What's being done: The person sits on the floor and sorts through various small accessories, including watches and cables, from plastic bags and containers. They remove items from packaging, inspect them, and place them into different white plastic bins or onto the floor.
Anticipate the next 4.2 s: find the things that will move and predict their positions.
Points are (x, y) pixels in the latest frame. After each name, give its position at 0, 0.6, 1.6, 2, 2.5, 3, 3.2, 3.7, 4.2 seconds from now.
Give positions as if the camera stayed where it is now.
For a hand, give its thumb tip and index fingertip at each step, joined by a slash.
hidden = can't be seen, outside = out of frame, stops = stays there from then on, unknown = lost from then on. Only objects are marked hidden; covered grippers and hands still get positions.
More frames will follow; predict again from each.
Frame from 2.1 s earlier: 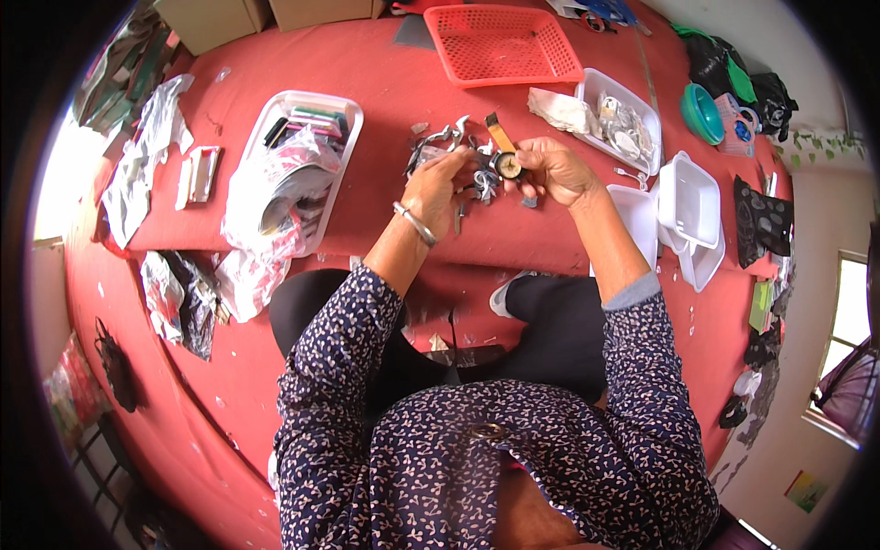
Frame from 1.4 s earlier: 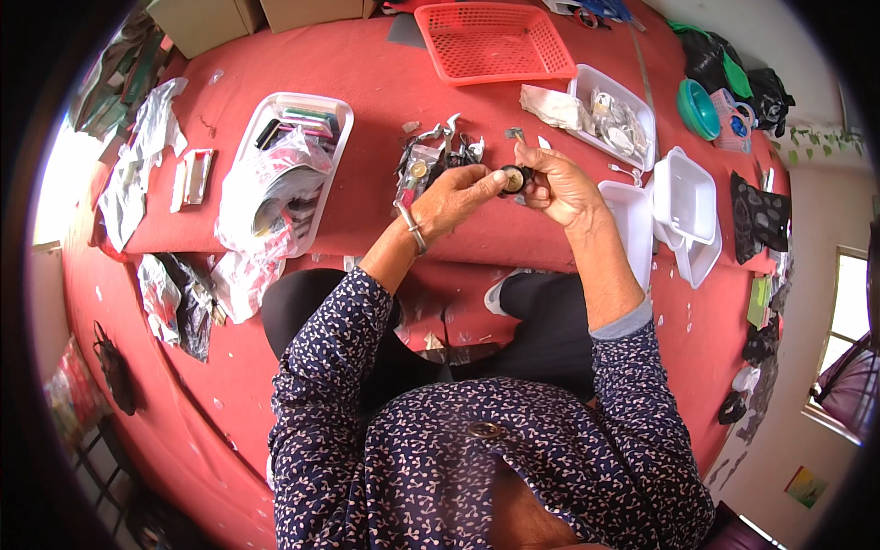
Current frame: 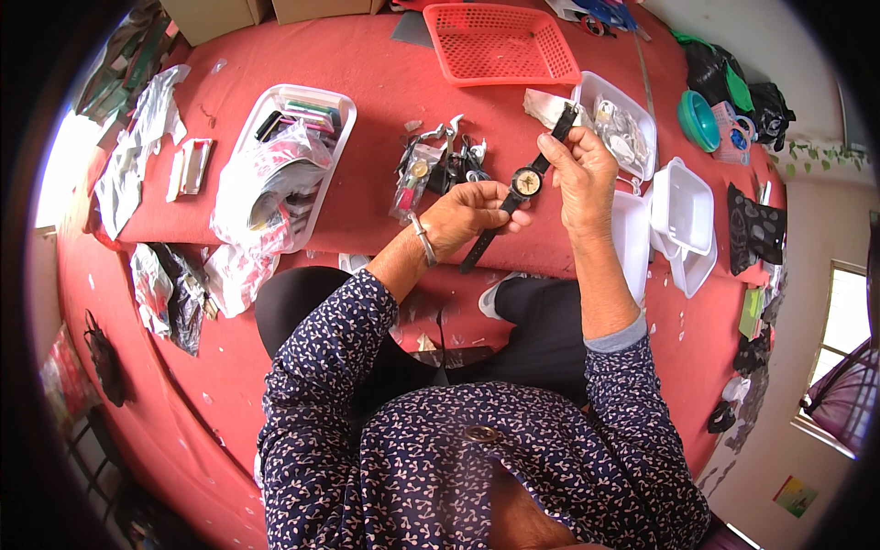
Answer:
black wristwatch with tan strap lining: (527, 183) (532, 189) (514, 194) (527, 193) (528, 195) (519, 188) (493, 174) (506, 177) (512, 179)
left hand: (508, 215)/(515, 207) (511, 221)/(529, 199) (514, 187)/(521, 208) (504, 175)/(530, 196) (510, 184)/(532, 201) (497, 179)/(524, 191) (479, 169)/(499, 178) (475, 173)/(509, 184) (501, 198)/(519, 199)
right hand: (547, 135)/(553, 149) (576, 131)/(570, 148) (555, 141)/(555, 167) (571, 131)/(565, 151) (569, 129)/(565, 153) (552, 132)/(541, 140) (529, 158)/(515, 142) (521, 150)/(524, 150) (522, 151)/(523, 158)

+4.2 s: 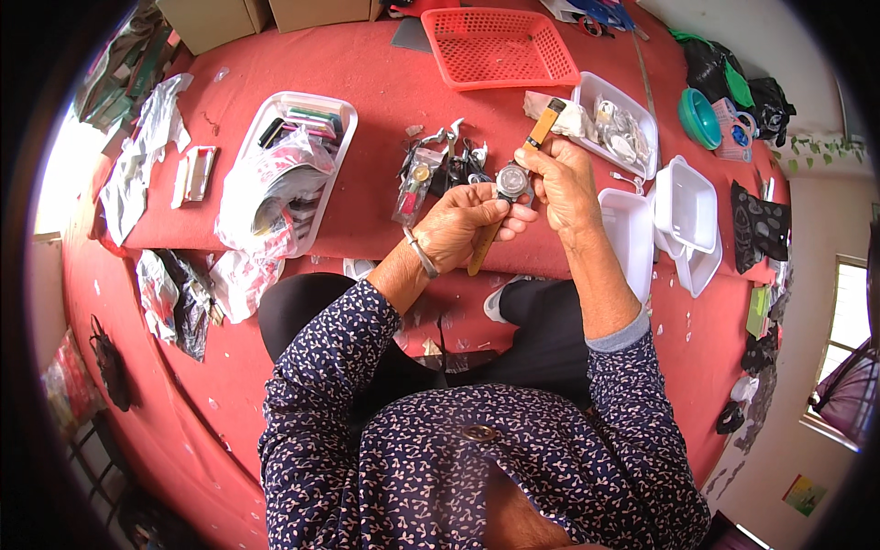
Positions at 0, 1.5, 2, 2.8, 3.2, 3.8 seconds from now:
black wristwatch with tan strap lining: (512, 180) (575, 165) (572, 152) (450, 176) (499, 210) (515, 195)
left hand: (501, 199)/(519, 200) (500, 209)/(510, 223) (476, 186)/(479, 184) (440, 145)/(472, 144) (464, 155)/(525, 192) (475, 163)/(526, 194)
right hand: (521, 152)/(523, 158) (633, 115)/(623, 130) (640, 115)/(626, 127) (510, 234)/(495, 219) (521, 154)/(523, 166) (545, 147)/(545, 161)

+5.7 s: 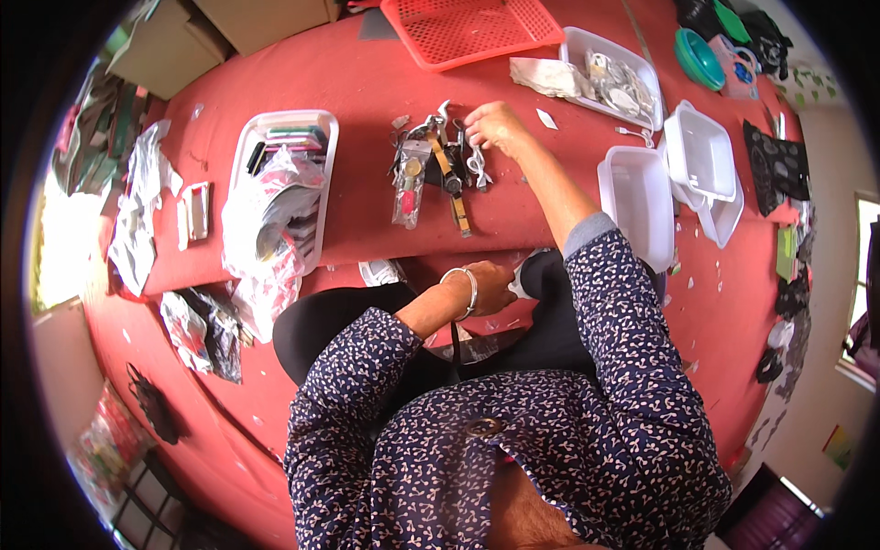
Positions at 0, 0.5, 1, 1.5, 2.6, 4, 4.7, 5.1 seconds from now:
coiled white cable: (474, 148) (473, 139) (509, 130) (568, 170) stops
small white cable bundle: (478, 170) (479, 180) (504, 158) hidden (504, 169) stops
slim black pen: hidden hidden hidden hidden (545, 115) (558, 127) stops
dark grey cable: hidden hidden (487, 140) (487, 140) (487, 140) (474, 141) (503, 122) (483, 166)
left hand: (507, 301)/(504, 287) (506, 296)/(498, 285) (504, 299)/(492, 286) (497, 300)/(495, 285) (502, 300)/(491, 287) (494, 301)/(486, 292) (483, 300)/(484, 288) (480, 298)/(480, 288)
right hand: (472, 126)/(465, 126) (477, 167)/(487, 162) (521, 142)/(526, 139) (472, 132)/(478, 129) (540, 137)/(545, 138) (491, 147)/(481, 136) (511, 134)/(508, 139) (499, 165)/(500, 168)

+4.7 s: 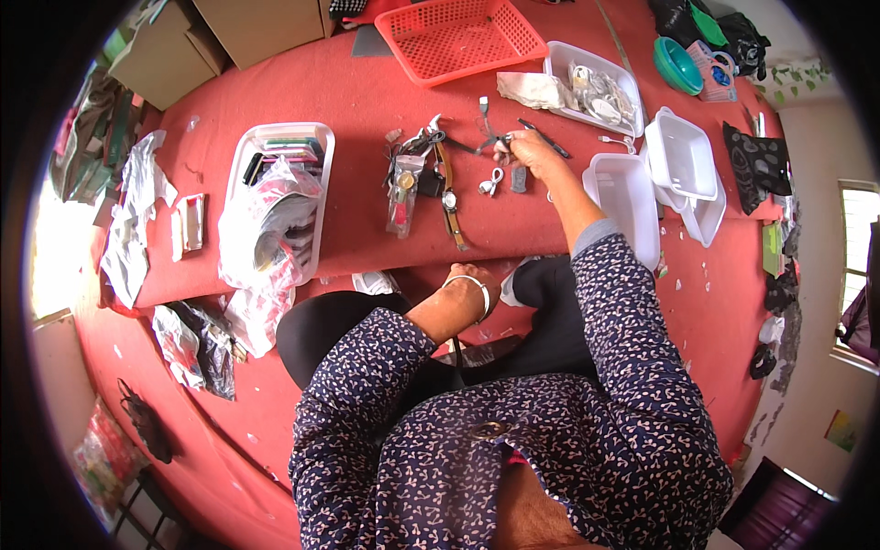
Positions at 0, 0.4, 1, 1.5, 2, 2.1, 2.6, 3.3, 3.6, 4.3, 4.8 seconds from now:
dark grey cable: (491, 133) (473, 176) (499, 141) stops
left hand: (478, 306)/(478, 294) (475, 304)/(475, 294) (472, 304)/(474, 291) (472, 309)/(476, 295) (477, 297)/(484, 281) (474, 300)/(473, 290) (486, 256)/(484, 251) (266, 284)/(296, 246) (253, 421)/(251, 411) (290, 373)/(282, 359) (281, 377)/(267, 366)
right hand: (499, 145)/(496, 150) (489, 175)/(489, 178) (509, 149)/(510, 147) (405, 200)/(450, 170) (406, 152)/(436, 138) (417, 145)/(432, 141) (515, 113)/(523, 128) (503, 145)/(502, 138) (486, 164)/(483, 161) (584, 170)/(578, 167) (608, 260)/(608, 255)

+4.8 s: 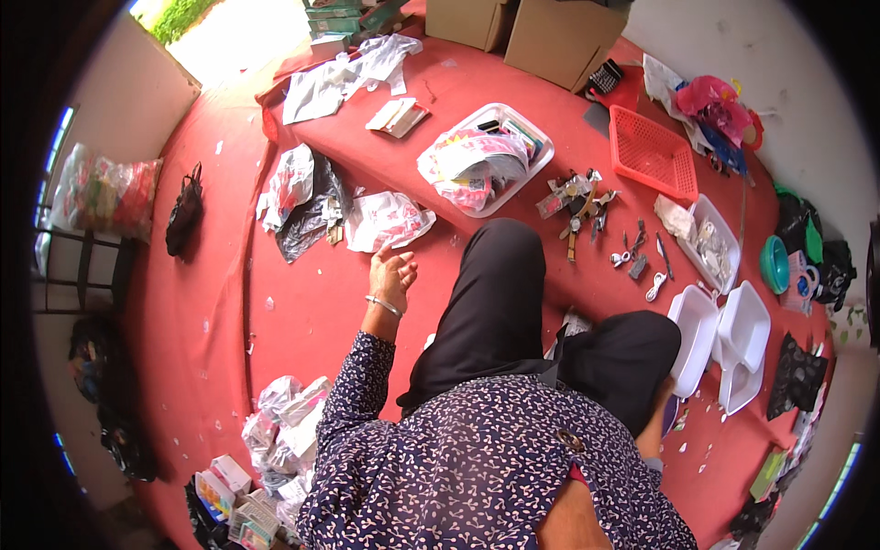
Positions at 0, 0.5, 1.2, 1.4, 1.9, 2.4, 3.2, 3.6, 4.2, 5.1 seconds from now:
left hand: (404, 255)/(392, 242) (476, 198)/(466, 154) (379, 229)/(375, 206) (410, 224)/(407, 200) (398, 256)/(392, 245) (363, 267)/(356, 264) (372, 262)/(366, 260) (345, 288)/(343, 282) (340, 285)/(312, 248) (370, 310)/(363, 300)
right hand: (660, 371)/(661, 369) (588, 401)/(589, 398) (538, 403)/(543, 395) (540, 395)/(543, 389) (570, 370)/(569, 367) (577, 349)/(576, 349) (572, 343)/(573, 347) (571, 291)/(570, 296) (545, 247)/(545, 252) (375, 159)/(381, 154)

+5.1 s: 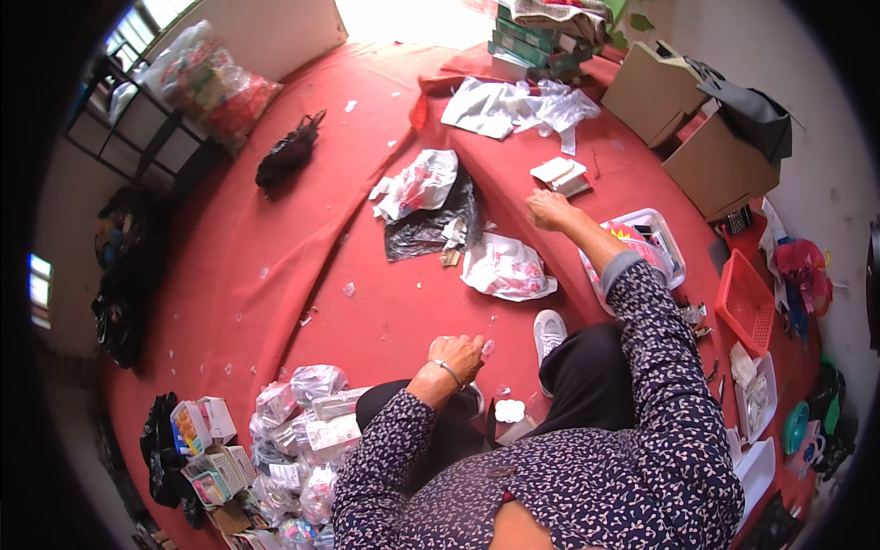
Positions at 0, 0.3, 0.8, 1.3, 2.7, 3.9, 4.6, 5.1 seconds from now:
white plastic bag: (480, 107) (480, 107) (480, 107) (480, 107) (523, 197) (524, 276) (534, 275) (542, 281)
left hand: (479, 361)/(473, 348) (467, 366)/(468, 341) (451, 383)/(447, 357) (442, 384)/(434, 361) (487, 330)/(488, 287) (512, 263)/(521, 252) (526, 282)/(534, 256) (530, 253)/(537, 241)
right hand: (531, 213)/(535, 211) (501, 184)/(506, 169) (484, 159)/(494, 149) (479, 151)/(492, 136) (531, 158)/(518, 149) (567, 243)/(569, 240) (539, 258)/(541, 255) (553, 248)/(550, 248)

